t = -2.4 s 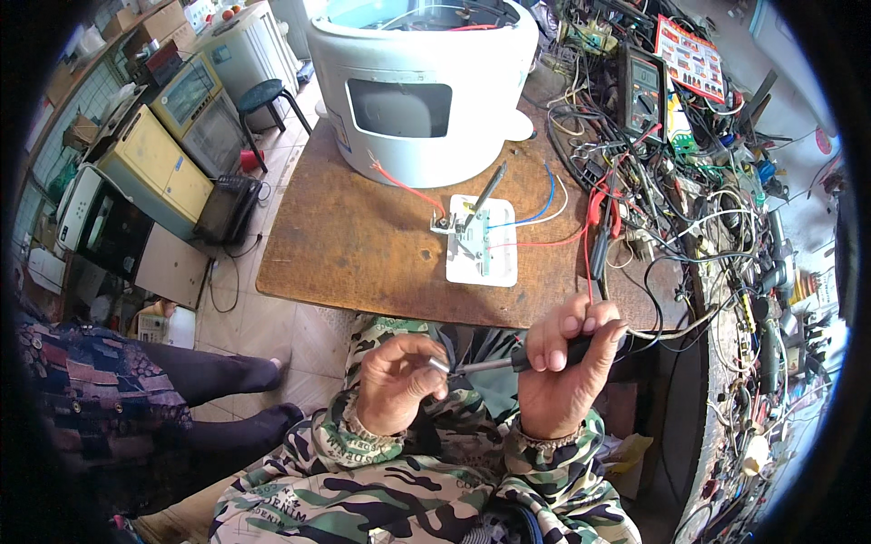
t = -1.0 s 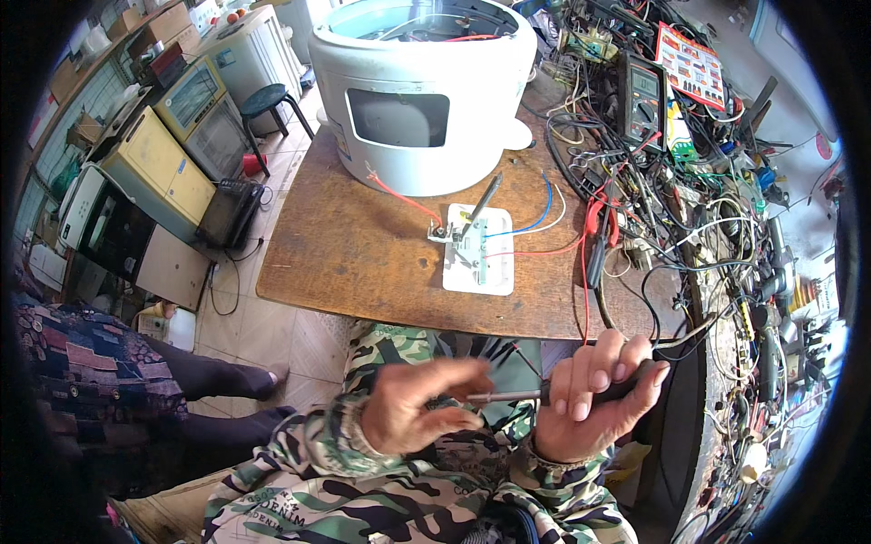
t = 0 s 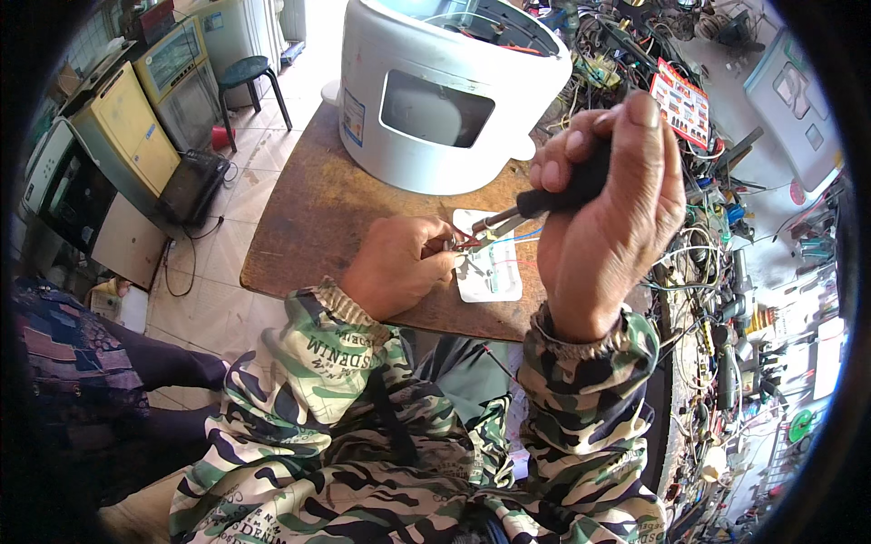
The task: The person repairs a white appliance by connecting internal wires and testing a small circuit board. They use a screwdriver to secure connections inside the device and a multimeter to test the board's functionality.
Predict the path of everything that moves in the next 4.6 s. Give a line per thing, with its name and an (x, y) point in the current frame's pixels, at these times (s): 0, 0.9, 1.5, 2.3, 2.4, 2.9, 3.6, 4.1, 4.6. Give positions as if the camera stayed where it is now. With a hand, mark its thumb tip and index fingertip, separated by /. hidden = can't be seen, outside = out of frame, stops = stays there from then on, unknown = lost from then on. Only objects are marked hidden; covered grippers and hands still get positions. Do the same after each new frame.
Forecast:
black-handled screwdriver: (544, 200) (479, 199) (495, 196) (498, 206) (495, 207) (493, 213) (486, 215) (463, 224) (498, 207)
small metal socket bit: (480, 226) (454, 230) (458, 234) (456, 237) (458, 238) (457, 240) (456, 238) (461, 238) (465, 238)
right hand: (645, 102)/(600, 125) (479, 111)/(479, 131) (494, 124)/(468, 122) (513, 125)/(488, 128) (503, 124)/(482, 128) (485, 132)/(473, 145) (489, 123)/(500, 151) (511, 96)/(521, 197) (495, 140)/(529, 150)

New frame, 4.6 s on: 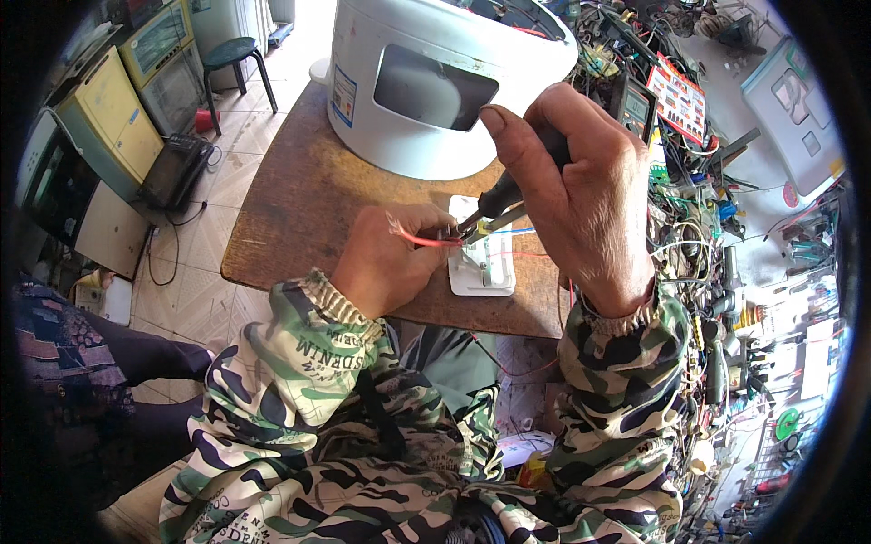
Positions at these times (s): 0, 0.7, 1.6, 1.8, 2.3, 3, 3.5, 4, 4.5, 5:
black-handled screwdriver: (504, 194) (484, 201) (506, 203) (499, 198) (381, 178) (407, 181) (420, 177) (420, 177) (381, 188) (407, 221)
white control panel with switch lever and wires: (482, 253) (484, 260) (485, 266) (506, 272) (482, 216) (474, 188) (473, 182) (491, 186) (491, 187) (512, 194)
small metal socket bit: (464, 227) (462, 231) (467, 239) hidden hidden hidden hidden hidden (426, 221) (474, 235)
left hand: (447, 248)/(448, 232) (453, 255)/(460, 239) (455, 258)/(453, 245) (469, 267)/(470, 247) (423, 228)/(443, 229) (409, 202)/(426, 209) (409, 197)/(425, 205) (336, 216)/(351, 185) (340, 204)/(354, 172) (371, 249)/(374, 209)
right hand: (500, 121)/(535, 133) (517, 84)/(531, 179) (485, 154)/(522, 140) (451, 138)/(489, 104) (614, 220)/(638, 200) (450, 253)/(453, 241) (435, 229)/(432, 238) (450, 226)/(448, 236) (457, 241)/(457, 235) (479, 253)/(473, 245)

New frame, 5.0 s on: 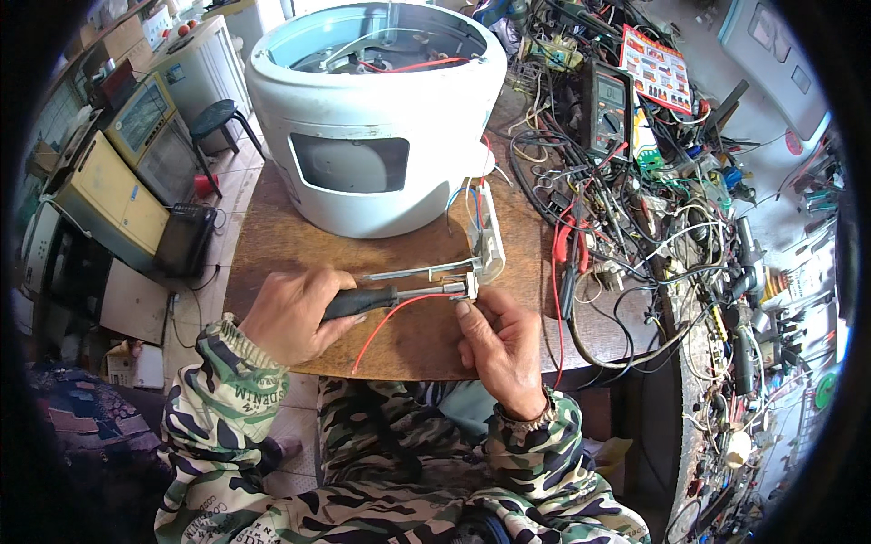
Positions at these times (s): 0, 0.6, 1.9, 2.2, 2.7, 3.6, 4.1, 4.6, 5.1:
white control panel with switch lever and wires: (486, 238) (463, 238) (425, 226) (424, 227) (434, 233) (406, 230) (403, 216) (411, 218) (416, 238)
small metal socket bit: (453, 288) (425, 287) hidden hidden (404, 285) hidden hidden hidden hidden
left hand: (355, 319)/(349, 283) (362, 313)/(348, 295) (351, 298)/(345, 272) (337, 303)/(329, 284) (348, 314)/(337, 295) (328, 311)/(313, 292) (337, 291)/(325, 270) (342, 290)/(328, 270) (340, 315)/(328, 295)
right hand: (458, 308)/(455, 298) (440, 318)/(451, 288) (607, 385)/(612, 368) (620, 398)/(625, 378) (587, 375)/(595, 357) (612, 374)/(619, 364) (665, 417)/(673, 413) (766, 373)/(767, 370) (742, 296)/(744, 292)

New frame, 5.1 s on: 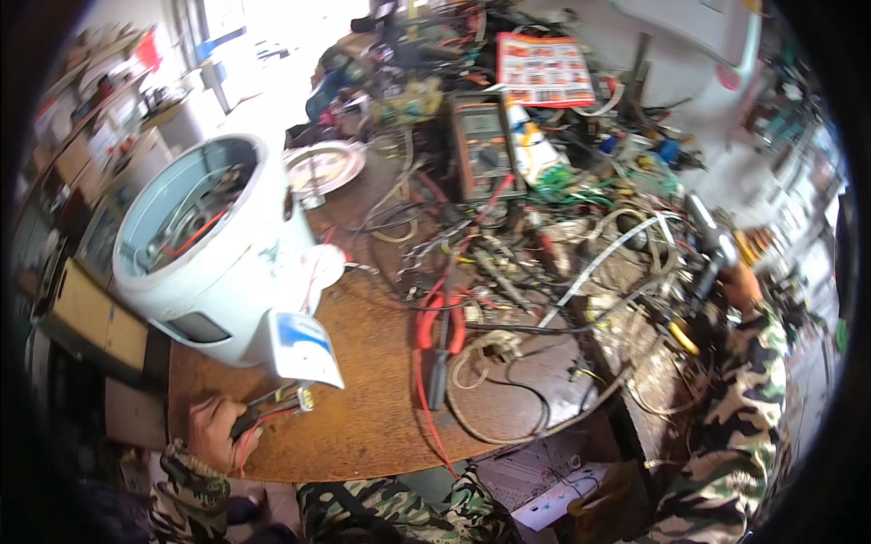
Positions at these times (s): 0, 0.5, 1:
right hand: (711, 270)/(714, 264) (737, 272)/(739, 265) (362, 305)/(362, 293)

